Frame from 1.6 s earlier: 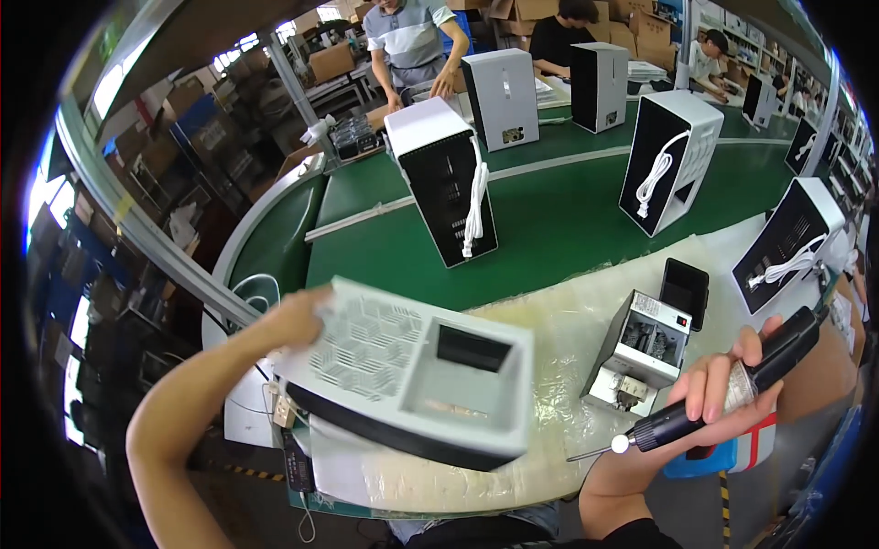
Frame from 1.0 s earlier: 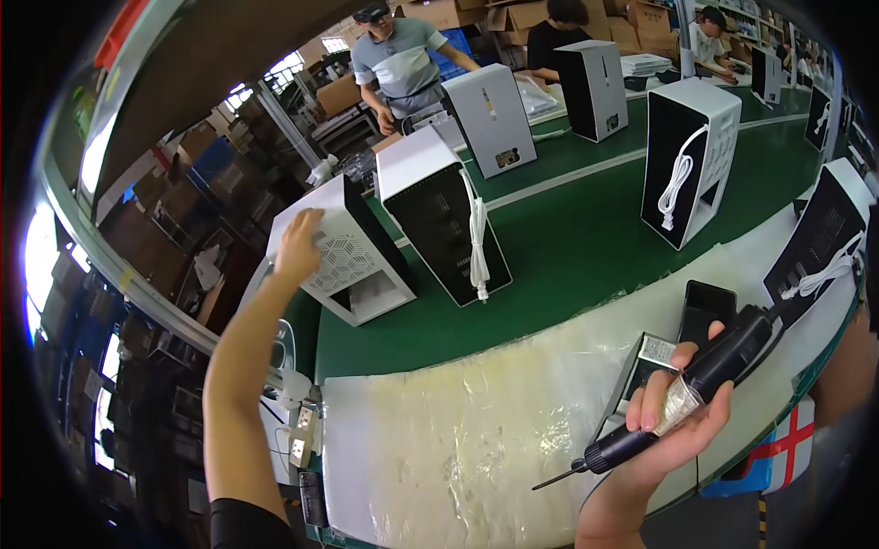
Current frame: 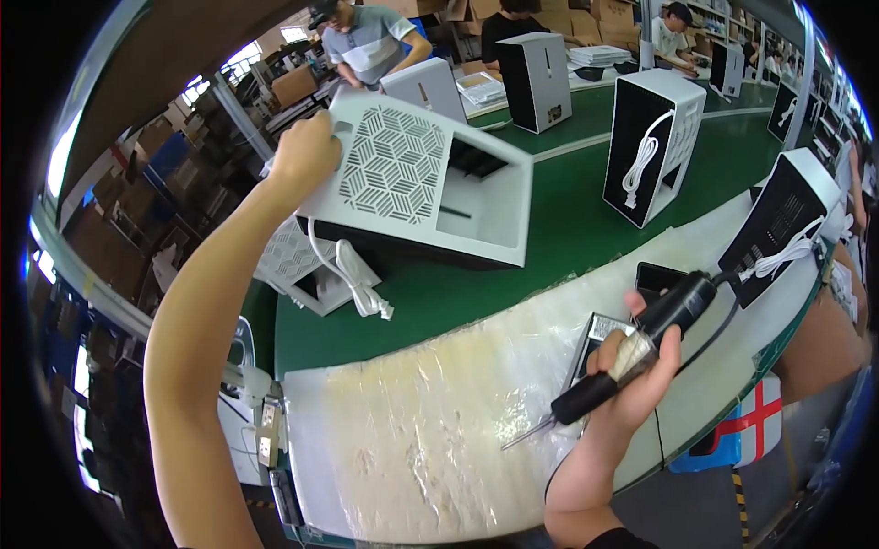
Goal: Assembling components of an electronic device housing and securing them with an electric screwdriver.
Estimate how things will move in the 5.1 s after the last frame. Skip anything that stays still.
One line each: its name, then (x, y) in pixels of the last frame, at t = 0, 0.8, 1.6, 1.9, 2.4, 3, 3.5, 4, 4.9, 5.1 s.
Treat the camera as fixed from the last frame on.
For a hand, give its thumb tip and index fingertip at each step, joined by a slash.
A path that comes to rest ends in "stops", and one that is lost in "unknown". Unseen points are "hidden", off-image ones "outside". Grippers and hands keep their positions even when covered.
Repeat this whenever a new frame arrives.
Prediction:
black electric screwdriver: (636, 349) (581, 479) outside outside outside outside outside (605, 449) outside outside
white and black device housing: (419, 185) (398, 439) (388, 478) (390, 478) (393, 480) (393, 487) (388, 476) (357, 421) (401, 478) (395, 470)
left hand: (329, 143)/(325, 127) (291, 489)/(255, 485) (446, 546)/(444, 502) (448, 548)/(445, 502) (448, 542)/(443, 497) (438, 534)/(440, 498) (444, 527)/(429, 477) (362, 377)/(345, 346) (332, 535)/(326, 488) (323, 523)/(324, 490)
right hand: (679, 328)/(643, 293) (574, 492)/(608, 440) unknown

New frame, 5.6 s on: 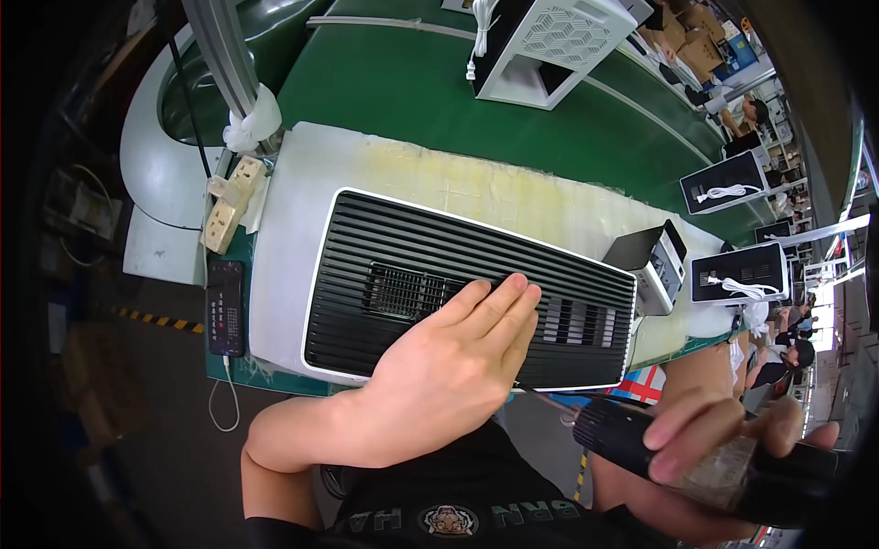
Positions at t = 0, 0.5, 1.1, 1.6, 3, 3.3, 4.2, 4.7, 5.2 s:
black electric screwdriver: (721, 469) (690, 466) (720, 332) (748, 384) (506, 543) outside (604, 345) (640, 335) (616, 325)
white and black device housing: (470, 295) (472, 299) (477, 308) (498, 292) (462, 283) (445, 288) (521, 271) (484, 268) (480, 318)
left hand: (489, 374)/(527, 313) (492, 373)/(523, 313) (373, 393)/(305, 324) (426, 394)/(383, 344) (442, 376)/(426, 330) (444, 381)/(417, 335) (384, 288)/(381, 245) (344, 277)/(349, 262) (284, 325)/(289, 324)

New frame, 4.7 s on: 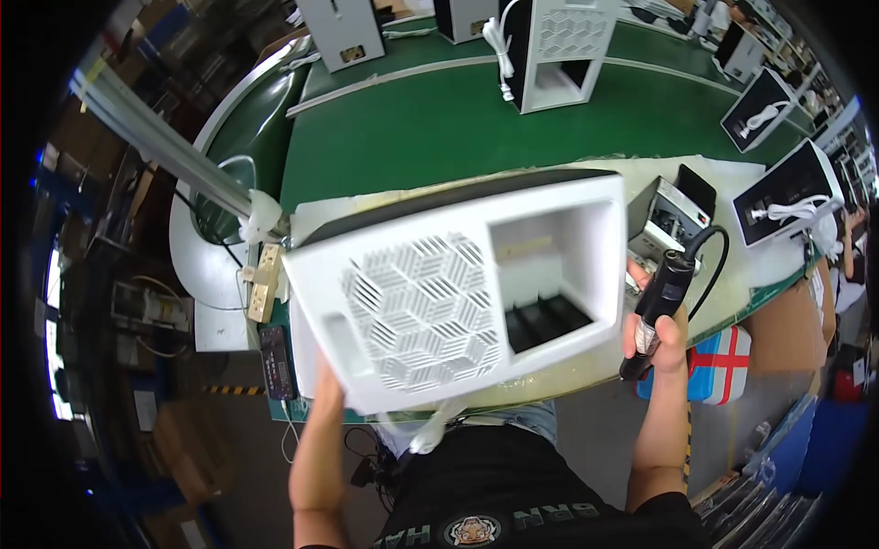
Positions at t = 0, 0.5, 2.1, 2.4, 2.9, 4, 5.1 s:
black electric screwdriver: (657, 313) (620, 310) (726, 189) (674, 147) (765, 247) (449, 191) (722, 252)
white and black device housing: (460, 288) (454, 337) (454, 335) (454, 333) (478, 317) (408, 341) (428, 334)
left hand: (357, 324)/(364, 311) (306, 370)/(314, 369) (556, 291)/(559, 256) (551, 291)/(555, 255) (490, 281)/(494, 237) (414, 302)/(406, 293) (276, 309)/(264, 284)
right hand: (671, 313)/(651, 261) (648, 295)/(617, 271) (751, 215)/(757, 135) (694, 145)/(709, 84) (793, 257)/(780, 194) (368, 175)/outside (728, 243)/(747, 230)

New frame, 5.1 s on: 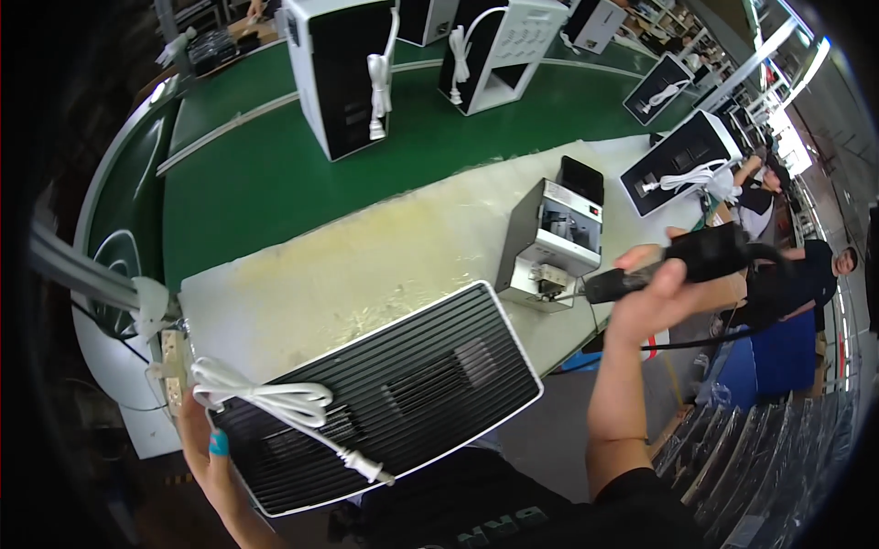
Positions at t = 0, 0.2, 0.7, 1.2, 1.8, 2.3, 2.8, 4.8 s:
black electric screwdriver: (670, 265) (636, 263) (685, 371) (143, 430) (118, 414) (665, 256) (643, 293) (617, 276)
white and black device housing: (374, 401) (373, 399) (391, 360) (387, 383) (385, 385) (375, 350) (371, 345) (361, 317)
left hand: (210, 425)/(184, 393) (231, 430)/(220, 388) (281, 422)/(255, 395) (293, 411)/(264, 388) (290, 411)/(264, 390) (263, 422)/(248, 394) (263, 423)/(243, 391) (274, 254)/(287, 253)
right hand: (679, 260)/(690, 237) (628, 267)/(657, 240) (793, 419)/(772, 227) (117, 501)/(87, 264) (133, 485)/(112, 333) (667, 248)/(680, 219) (659, 315)/(659, 245) (662, 293)/(615, 196)

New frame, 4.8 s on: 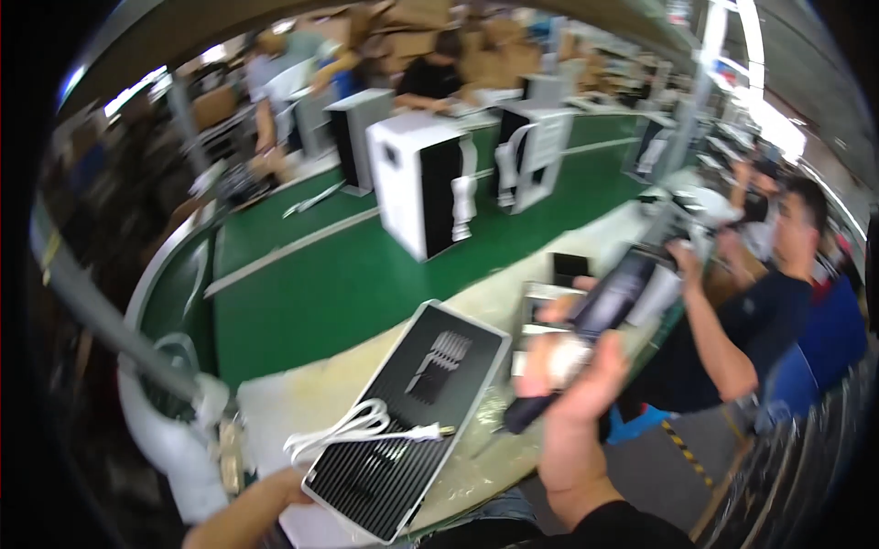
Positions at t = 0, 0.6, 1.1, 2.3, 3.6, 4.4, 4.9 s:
black electric screwdriver: (588, 334) (610, 310) (584, 293) (576, 291) (610, 325) (589, 335) (628, 406)
white and black device housing: (405, 419) (305, 255) (335, 224) (340, 243) stops
white and black device housing: (423, 185) (423, 185) (423, 185) (437, 143) (373, 466) (374, 462) (381, 467)
left hand: (323, 367)/(333, 367) (238, 240)/(252, 222) (289, 166)/(284, 162) (418, 82)/(414, 71) (289, 528)/(245, 519) (473, 453)/(464, 418) (473, 447)/(460, 417)
right hand: (621, 335)/(576, 278) (645, 308)/(611, 275) (610, 288)/(586, 265) (599, 278)/(567, 266) (606, 326)/(628, 292) (583, 339)/(614, 303) (677, 458)/(705, 293)

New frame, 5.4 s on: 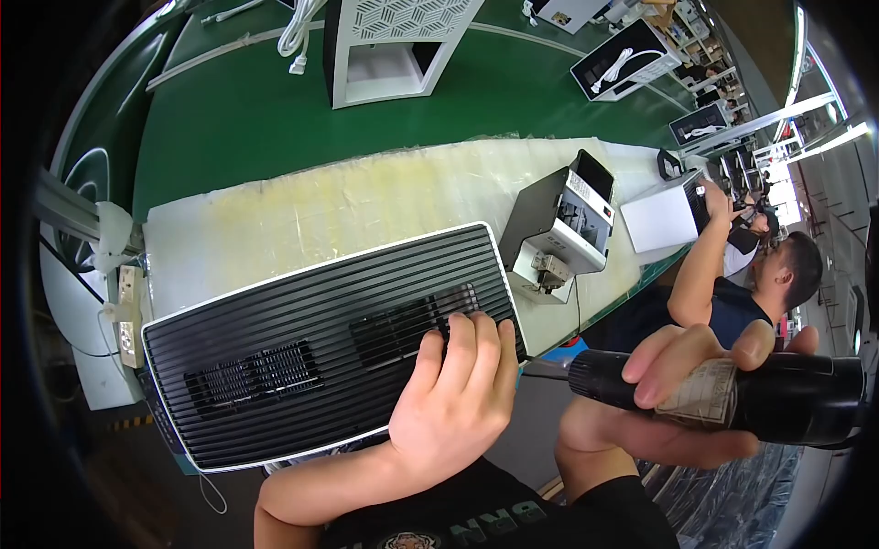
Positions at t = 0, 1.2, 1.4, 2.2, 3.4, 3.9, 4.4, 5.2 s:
black electric screwdriver: (714, 391) (706, 455) (643, 548) (610, 481) outside outside outside hidden
white and black device housing: (334, 350) (309, 344) (308, 345) (298, 346) (288, 342) (269, 348) (268, 350) (247, 361)
left hand: (493, 375)/(493, 333) (344, 422)/(316, 383) (346, 424)/(319, 385) (345, 420)/(315, 380) (316, 454)/(266, 421) (302, 445)/(291, 447) (308, 455)/(259, 423) (303, 459)/(263, 417)
right hand: (789, 374)/(753, 334) (805, 442)/(813, 348) unknown

